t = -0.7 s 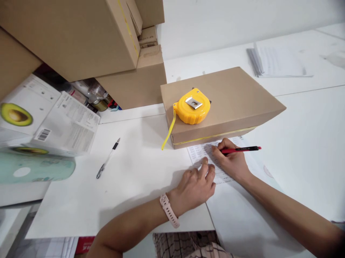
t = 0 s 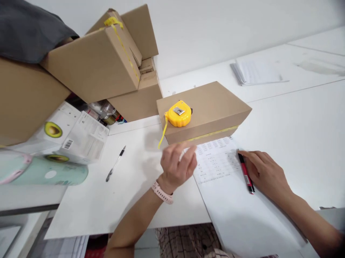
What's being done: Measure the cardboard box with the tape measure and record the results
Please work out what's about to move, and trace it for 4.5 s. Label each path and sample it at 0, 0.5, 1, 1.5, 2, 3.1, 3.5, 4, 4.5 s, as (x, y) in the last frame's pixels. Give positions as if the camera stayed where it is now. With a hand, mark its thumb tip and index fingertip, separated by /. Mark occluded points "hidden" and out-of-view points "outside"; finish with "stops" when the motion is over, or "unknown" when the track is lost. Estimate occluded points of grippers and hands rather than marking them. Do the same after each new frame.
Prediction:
yellow tape measure: (180, 114) (188, 118) (230, 191) (108, 133) (133, 123) (210, 192) (216, 146) (223, 145) (160, 164)
left hand: (193, 154)/(196, 145) (195, 130)/(183, 112) (233, 207)/(220, 161) (96, 128)/(107, 124) (128, 119)/(131, 116) (221, 206)/(209, 172) (220, 135)/(220, 134) (228, 136)/(224, 135) (167, 164)/(155, 150)
right hand: (248, 161)/(236, 154) (255, 161)/(245, 156) (273, 167)/(243, 164) (269, 70)/(256, 77) (219, 93)/(227, 95) (192, 88)/(193, 96) (182, 87)/(186, 92) (180, 87)/(190, 93) (238, 91)/(226, 94)

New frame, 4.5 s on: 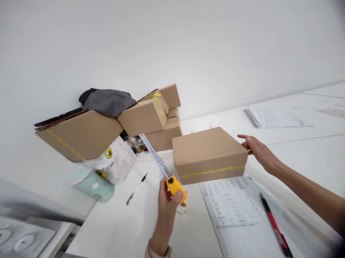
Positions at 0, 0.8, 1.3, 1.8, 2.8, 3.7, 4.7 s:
yellow tape measure: (176, 189) (173, 157) (179, 163) (246, 216) (251, 215) (248, 216) outside
left hand: (182, 189)/(173, 178) (175, 153)/(172, 151) (186, 162)/(175, 151) (270, 239)/(241, 201) (277, 240)/(243, 200) (272, 240)/(242, 201) outside/(245, 245)
right hand: (245, 136)/(236, 137) (225, 116)/(228, 128) (224, 117)/(228, 127) (220, 122)/(209, 118) (216, 130)/(200, 129) (208, 134)/(199, 131) unknown

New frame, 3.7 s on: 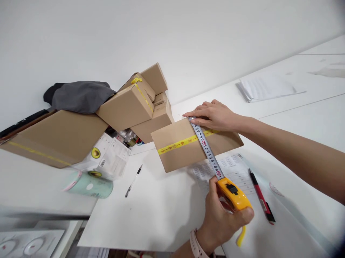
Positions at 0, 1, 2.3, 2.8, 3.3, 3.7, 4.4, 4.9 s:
yellow tape measure: (234, 195) (239, 251) (230, 215) stops
red and black pen: (260, 195) (260, 195) (262, 190) (236, 172) (235, 165) stops
left hand: (255, 214)/(230, 181) outside/(233, 219) (237, 247)/(235, 196) (237, 244)/(233, 194) (237, 240)/(234, 194) stops

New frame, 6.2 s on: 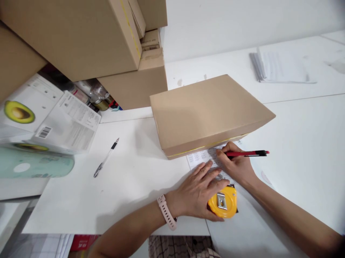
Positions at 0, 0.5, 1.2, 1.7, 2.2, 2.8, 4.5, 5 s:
yellow tape measure: (223, 201) (223, 201) (219, 196) (188, 188) (127, 115) (133, 118) hidden (297, 203)
red and black pen: (243, 153) (242, 154) (237, 170) stops
left hand: (226, 224)/(228, 182) (225, 223)/(228, 182) (232, 229)/(225, 182) (199, 222)/(191, 166) (120, 104)/(132, 109) (127, 110)/(137, 114) unknown
right hand: (216, 150)/(224, 157) (218, 149)/(225, 157) (239, 183)/(226, 177) (331, 110)/(293, 136) unknown

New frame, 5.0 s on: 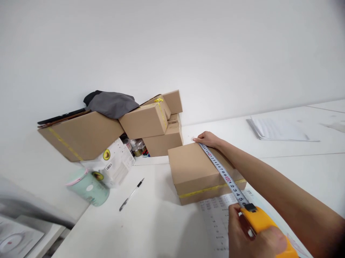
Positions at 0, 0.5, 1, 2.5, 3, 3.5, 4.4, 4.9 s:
yellow tape measure: (267, 229) (170, 231) (176, 210) hidden (251, 241) (255, 233) (243, 213) outside
cardboard box with yellow tape: (204, 172) (204, 172) (209, 173) (206, 163) (206, 163) (205, 163) (203, 167) (203, 176)
left hand: (283, 234)/(261, 218) (171, 230)/(164, 198) (184, 214)/(171, 192) unknown
right hand: (190, 141)/(202, 145) (237, 142)/(234, 149) (239, 151)/(231, 149) (200, 127)/(201, 131) (199, 135)/(207, 144) (199, 135)/(208, 144) (202, 135)/(208, 145) (203, 165)/(211, 160)

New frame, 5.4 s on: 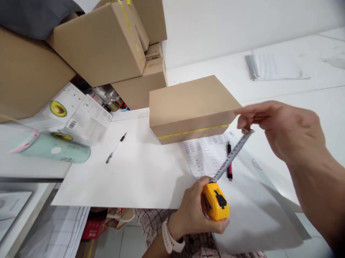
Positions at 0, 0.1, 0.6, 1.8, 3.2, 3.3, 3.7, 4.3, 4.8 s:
yellow tape measure: (215, 201) (216, 202) (217, 200) (209, 180) stops
red and black pen: (229, 161) (229, 161) (229, 161) (239, 136) (236, 142) (236, 142) (237, 141) stops
left hand: (229, 228)/(213, 181) (230, 229)/(213, 180) (231, 226)/(210, 181) (219, 172)/(215, 157) stops
right hand: (263, 105)/(236, 117) (255, 122)/(243, 133) (223, 147)/(229, 149) (217, 136)/(218, 142) (212, 140)/(221, 146) stops

